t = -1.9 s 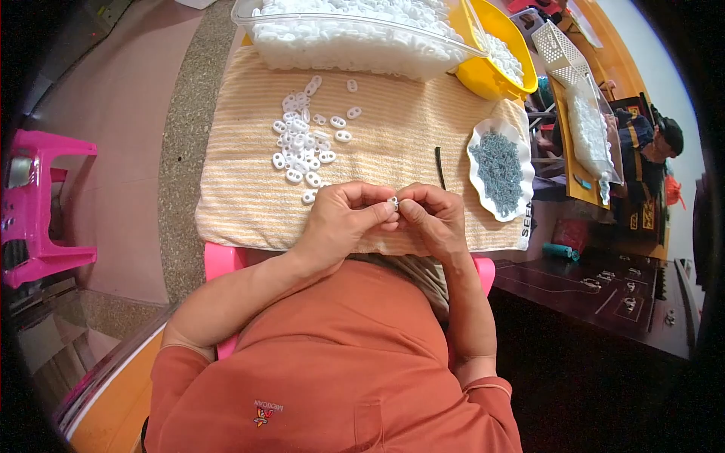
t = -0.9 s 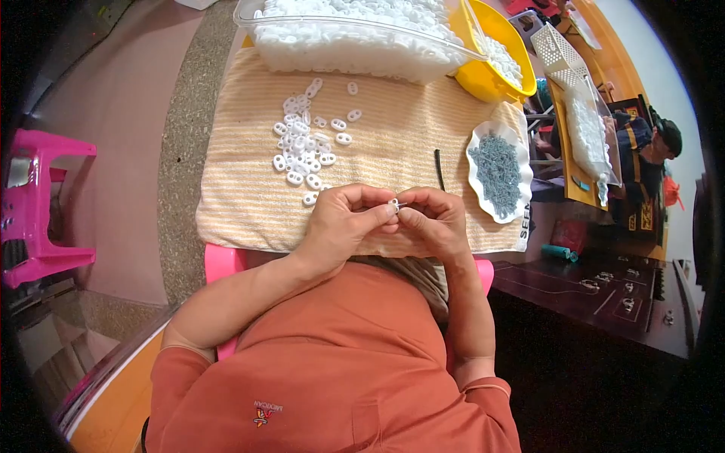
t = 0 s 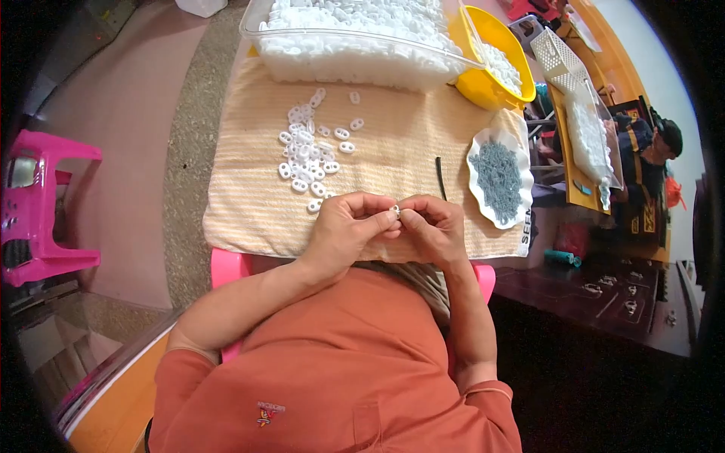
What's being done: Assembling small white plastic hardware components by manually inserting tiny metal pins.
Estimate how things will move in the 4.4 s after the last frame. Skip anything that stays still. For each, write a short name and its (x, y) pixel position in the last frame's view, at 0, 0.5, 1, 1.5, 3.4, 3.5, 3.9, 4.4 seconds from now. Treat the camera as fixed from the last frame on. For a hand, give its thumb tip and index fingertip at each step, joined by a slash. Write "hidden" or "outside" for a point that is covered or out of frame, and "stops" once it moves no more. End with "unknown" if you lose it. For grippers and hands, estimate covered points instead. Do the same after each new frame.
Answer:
white oval plastic insert: (395, 211) (395, 206) (365, 173) (375, 181) (390, 203) stops
left hand: (393, 214)/(395, 207) (390, 209)/(393, 200) (361, 178)/(362, 167) (368, 186)/(370, 175) unknown

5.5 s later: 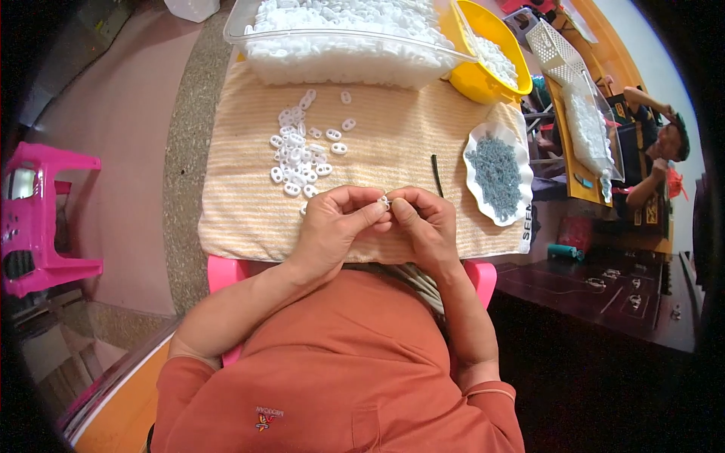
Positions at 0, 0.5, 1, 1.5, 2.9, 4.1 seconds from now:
white oval two-hole plastic shell: (339, 148) (339, 148) (339, 148) (339, 148) hidden (402, 180)
right hand: (396, 203)/(386, 201) (396, 208)/(391, 196) (396, 207)/(391, 200) (368, 168)/(365, 155) (399, 174)/(394, 161) (403, 185)/(396, 174)

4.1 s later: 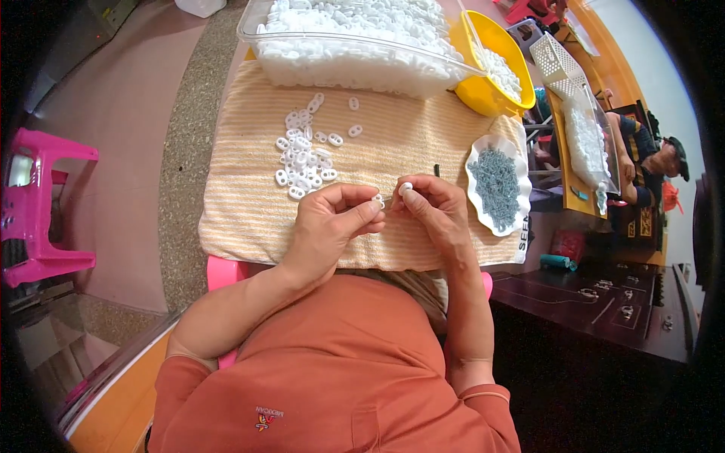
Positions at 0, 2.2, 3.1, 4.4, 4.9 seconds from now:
white oval two-hole plastic shell: (406, 189) (394, 201) (391, 204) stops
right hand: (406, 194)/(399, 183) (398, 210)/(391, 189) (394, 215)/(387, 194) stops

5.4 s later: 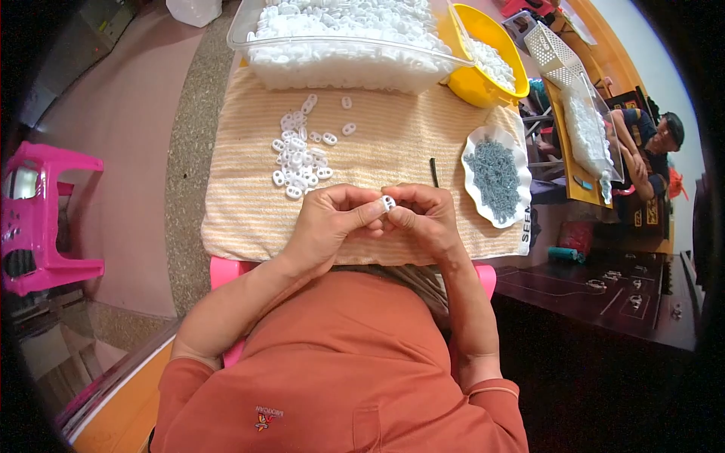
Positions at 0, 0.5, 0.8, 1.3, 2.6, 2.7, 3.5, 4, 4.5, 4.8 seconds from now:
white oval plastic insert: (385, 204) (385, 202) (385, 203) (388, 204) (451, 168) (465, 162) (494, 69) (474, 55) hidden hidden
white oval two-hole plastic shell: (389, 203) (389, 201) (388, 202) (389, 204) (451, 168) (465, 162) (494, 69) (474, 55) hidden hidden
left hand: (378, 205)/(383, 201) (377, 203)/(383, 201) (378, 204)/(382, 202) (378, 202)/(378, 200) (378, 206)/(381, 207) (378, 207)/(380, 208) (380, 213)/(379, 212) (383, 221)/(383, 220) stops
right hand: (390, 212)/(382, 193) (393, 209)/(384, 190) (391, 212)/(383, 191) (390, 215)/(385, 193) (444, 180)/(453, 165) (460, 171)/(470, 156) (498, 68)/(502, 72) (478, 60)/(474, 50) (483, 49)/(484, 48) (471, 64)/(467, 50)

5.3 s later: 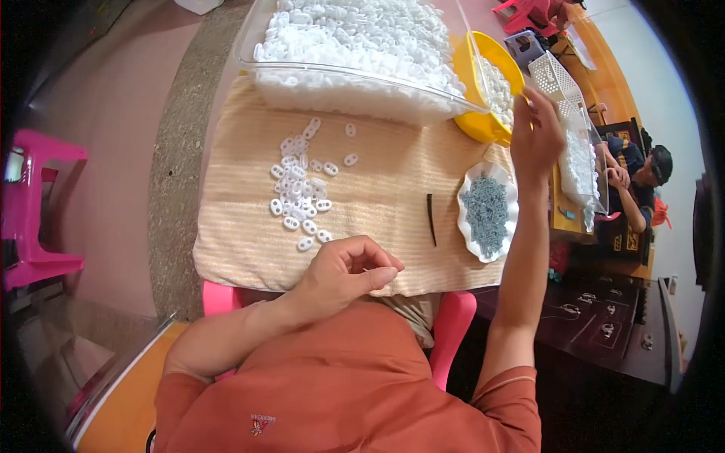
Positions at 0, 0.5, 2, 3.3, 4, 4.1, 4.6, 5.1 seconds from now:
white oval plastic insert: hidden hidden hidden hidden (369, 235) (370, 236) (376, 238) (386, 253)
left hand: (391, 273)/(390, 269) (404, 310)/(404, 307) (409, 303)/(406, 302) (392, 271)/(390, 270) (361, 235)/(361, 232) (358, 233)/(360, 234) (367, 242)/(371, 235) (379, 261)/(386, 248)
right hand: (521, 98)/(526, 91) (353, 204)/(347, 192) (329, 198)/(327, 185) (348, 209)/(346, 198) (367, 247)/(373, 242) (368, 248)/(373, 242) (382, 242)/(379, 239) (394, 254)/(397, 250)

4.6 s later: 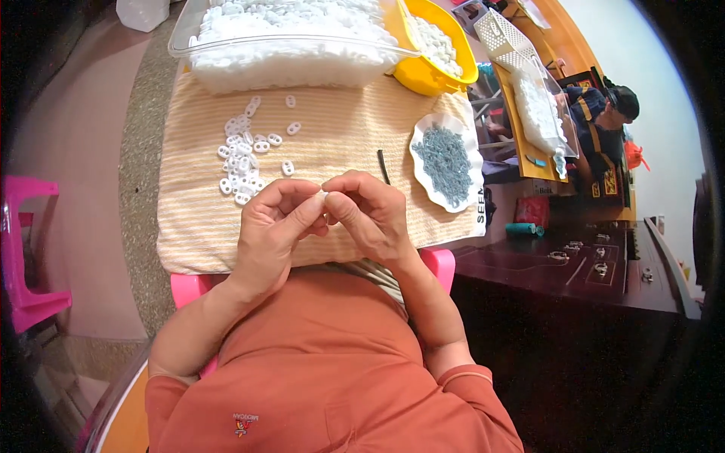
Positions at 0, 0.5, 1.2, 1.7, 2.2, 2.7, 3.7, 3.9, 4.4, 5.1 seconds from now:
white oval plastic insert: (323, 195) (338, 210) (334, 212) (338, 211) (340, 214) (340, 221) (341, 232) (349, 236) (350, 235) (340, 236)
left hand: (313, 198)/(317, 192) (330, 218)/(336, 205) (333, 219)/(337, 205) (333, 218)/(340, 211) (336, 220)/(340, 216) unknown
right hand: (330, 198)/(328, 197) (348, 210)/(350, 207) (450, 212)/(460, 200) (437, 213)/(446, 195) (431, 205)/(439, 194) (433, 201)/(436, 196) (433, 203)/(437, 202) (388, 231)/(387, 229) (362, 241)/(354, 240) (350, 235)/(344, 235)

